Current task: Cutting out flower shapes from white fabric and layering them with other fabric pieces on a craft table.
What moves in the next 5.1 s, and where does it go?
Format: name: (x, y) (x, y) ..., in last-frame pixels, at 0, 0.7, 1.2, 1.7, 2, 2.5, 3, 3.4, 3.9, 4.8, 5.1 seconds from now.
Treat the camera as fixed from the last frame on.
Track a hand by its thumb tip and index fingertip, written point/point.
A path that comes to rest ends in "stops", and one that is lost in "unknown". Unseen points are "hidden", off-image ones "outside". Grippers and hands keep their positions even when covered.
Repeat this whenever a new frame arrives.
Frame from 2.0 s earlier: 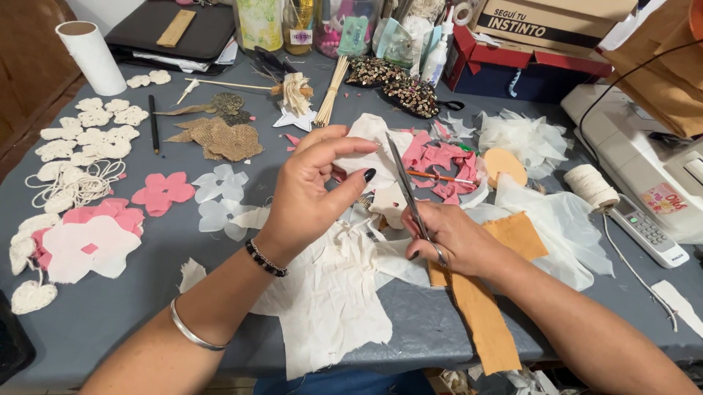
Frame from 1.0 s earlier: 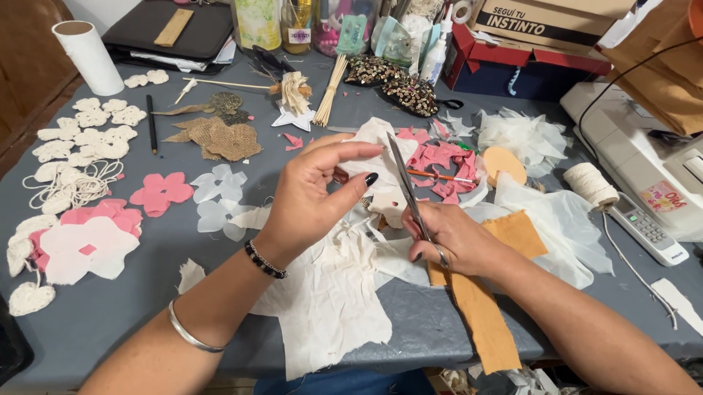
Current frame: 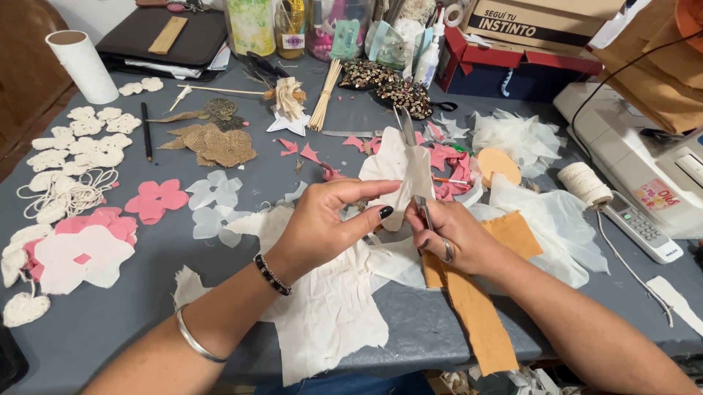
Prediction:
large metal scissors: (420, 195) (422, 192) (436, 174) (441, 169) (451, 167) (410, 201) (404, 208) (399, 211) (397, 207) (411, 205) (420, 192)
white fabric flower: (397, 176) (386, 175) (374, 181) (400, 203) (397, 190) (363, 162) (357, 157) (370, 171) (365, 165) (349, 131) (364, 155)
left hand: (385, 212)/(396, 183) (367, 192)/(376, 174) (349, 191)/(367, 179) (376, 204)/(393, 193) (391, 216)/(396, 196) (350, 183)/(368, 164) (349, 171)/(358, 133) (367, 185)/(341, 120) (367, 182)/(339, 123) (321, 144)/(325, 127) (335, 150)/(339, 139)
right hand: (413, 242)/(417, 235) (412, 234)/(427, 226) (433, 235)/(421, 225) (409, 215)/(410, 210) (404, 212)/(410, 205) (411, 261)/(400, 230) (408, 272)/(401, 239) (399, 277)/(401, 245) (396, 270)/(403, 242) (413, 268)/(414, 237) (418, 251)/(417, 222)

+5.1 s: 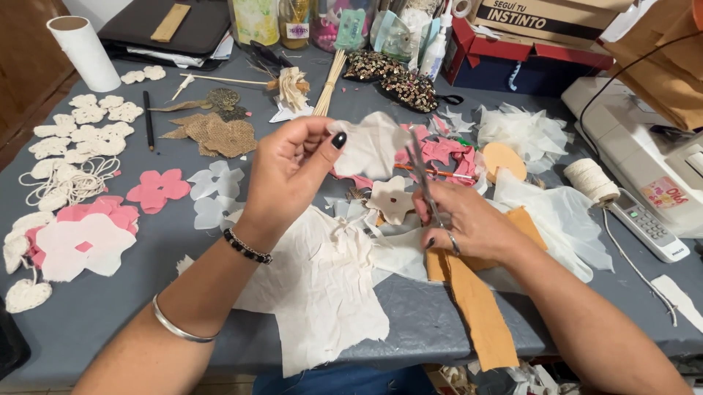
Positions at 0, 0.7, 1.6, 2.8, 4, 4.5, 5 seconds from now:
large metal scissors: (424, 184) (467, 152) (404, 201) (401, 208) (471, 165) (459, 178) (461, 165)
white fabric flower: (368, 146) (394, 185) (379, 142) (382, 165) (398, 200) (388, 211) (392, 206)
left hand: (339, 140)/(343, 129) (391, 203)/(385, 163) (360, 175)/(356, 151) (348, 162)/(363, 135) (384, 207)/(387, 191) (393, 222)/(397, 195) (371, 207)/(390, 196)
right hand: (421, 244)/(420, 215) (416, 197)/(421, 191) (395, 260)/(408, 243) (397, 269)/(404, 242) (411, 201)/(428, 186) (401, 215)/(410, 195) (415, 198)/(414, 186)

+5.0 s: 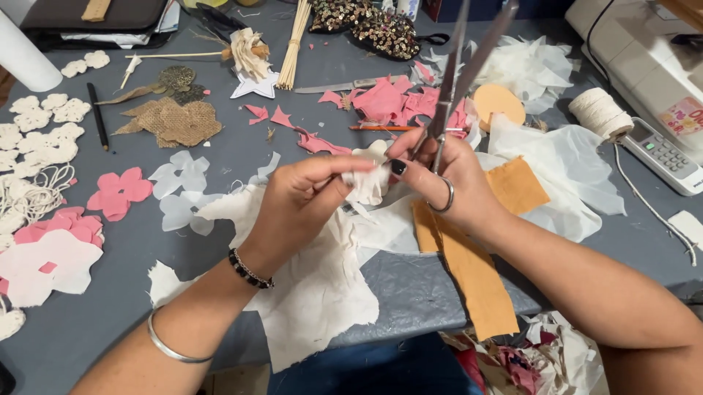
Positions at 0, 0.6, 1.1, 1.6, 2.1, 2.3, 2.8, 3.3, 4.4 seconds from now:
large metal scissors: (440, 121) (426, 129) (421, 135) (383, 177) (382, 172) (383, 172) (390, 158) (428, 124) (421, 123)
white fabric flower: (367, 179) (370, 186) (366, 192) (334, 167) (338, 169) (338, 167) (340, 178) (357, 161) (364, 168)
left hand: (344, 183)/(363, 168) (342, 184)/(363, 206) (366, 189)/(377, 174) (337, 165)/(351, 154) (336, 174)/(350, 168) (335, 172)/(348, 168) (339, 167)/(350, 168) (353, 177)/(364, 133) (372, 198)/(364, 136)
right hand: (391, 166)/(389, 152) (381, 188)/(387, 169) (379, 191)/(383, 176) (378, 238)/(391, 180) (378, 232)/(392, 178) (378, 224)/(396, 177) (386, 207)/(412, 178) (460, 149)/(454, 116) (387, 190)/(374, 171)

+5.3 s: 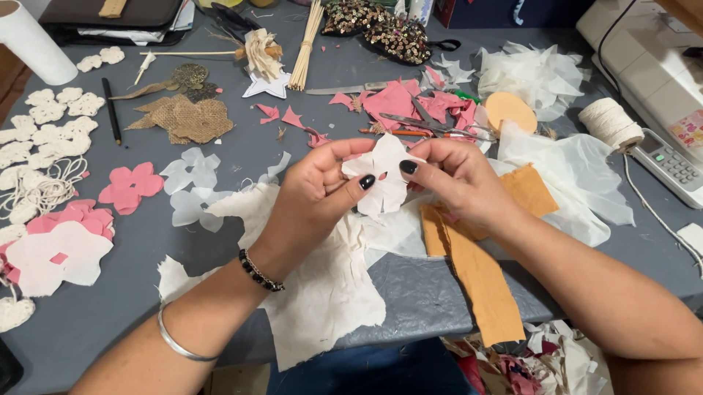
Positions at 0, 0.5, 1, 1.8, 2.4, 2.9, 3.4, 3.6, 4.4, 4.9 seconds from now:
white fabric flower: (381, 176) (342, 114) (16, 262) (58, 246) (78, 351) stops
white fabric flower: (58, 258) (58, 258) (58, 258) (59, 259) (60, 260) (17, 245) (74, 357) stops
pink fabric flower: hidden hidden hidden hidden hidden (23, 271) (23, 271) (23, 271) (42, 248) (44, 247)
left hand: (372, 175)/(374, 140) (328, 116)/(322, 73) (43, 225)/(20, 180) (42, 235)/(50, 196) (46, 286)/(52, 259) outside/(10, 241) (60, 385)/(76, 365) (67, 385)/(95, 352) (50, 261)/(47, 292) (68, 267)/(73, 262)
right hand: (402, 172)/(396, 173) (421, 155)/(413, 156) (405, 168)/(404, 168) (395, 185)/(394, 180) (392, 190)/(390, 184) (395, 192)/(390, 188) (394, 194)/(392, 188) (393, 197)/(390, 188) (391, 197)/(386, 190) (390, 199)/(383, 193)

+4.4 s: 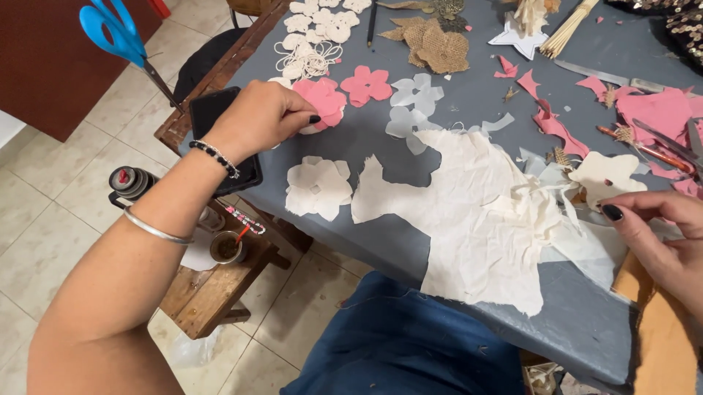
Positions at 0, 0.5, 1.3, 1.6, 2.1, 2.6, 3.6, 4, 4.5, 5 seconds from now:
pink fabric flower: (320, 101) (319, 101) (312, 100) (312, 100) (320, 101) (314, 102) (359, 141) (345, 168) (326, 166) (314, 175)
left hand: (305, 114)/(295, 135) (309, 124)/(310, 122) (362, 249)/(421, 244) (407, 387)/(398, 379) (297, 115)/(284, 125) (294, 91)/(278, 115) (347, 147)/(353, 120) (324, 146)/(356, 126) (323, 161)/(341, 125) (333, 184)/(339, 134)
right hand: (616, 211)/(610, 201) (614, 212)/(605, 202) (616, 215)/(610, 205) (616, 215)/(610, 202) (610, 217)/(603, 207) (608, 213)/(603, 203) (511, 204)/(506, 165) (391, 159)/(391, 155) (370, 157)/(362, 152) (355, 160)/(347, 150)

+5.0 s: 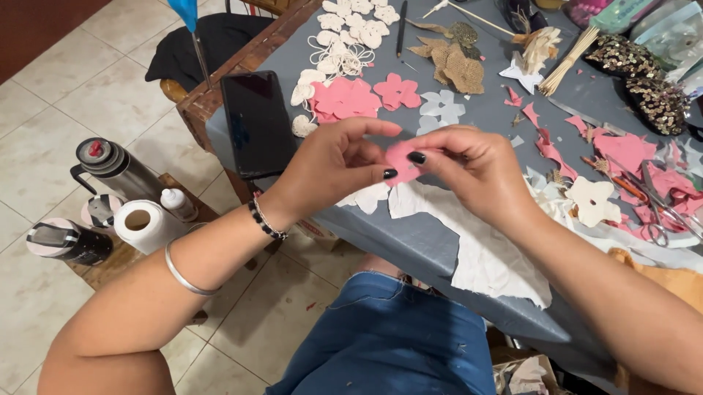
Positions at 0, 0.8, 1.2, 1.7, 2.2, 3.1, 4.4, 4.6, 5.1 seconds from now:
pink fabric flower: (403, 162) (358, 182) (354, 180) (349, 176) (348, 172) (343, 176) (339, 180) stops
pink fabric flower: (346, 99) (346, 99) (346, 99) (346, 99) (346, 99) (346, 99) (335, 107) stops
left hand: (392, 175)/(399, 131) (348, 219)/(351, 156) (329, 181)/(339, 142) (327, 188)/(337, 172) (338, 162)/(349, 154) (317, 185)/(312, 183) (310, 89)/(305, 109) (320, 88)/(307, 102) (312, 83)/(310, 94)
right hand: (415, 156)/(407, 146) (378, 179)/(375, 172) (368, 167)/(364, 163) (367, 162)/(356, 148) (356, 189)/(355, 180) (356, 192)/(347, 175) (355, 102)/(351, 100) (349, 82)/(350, 96) (335, 82)/(339, 84)

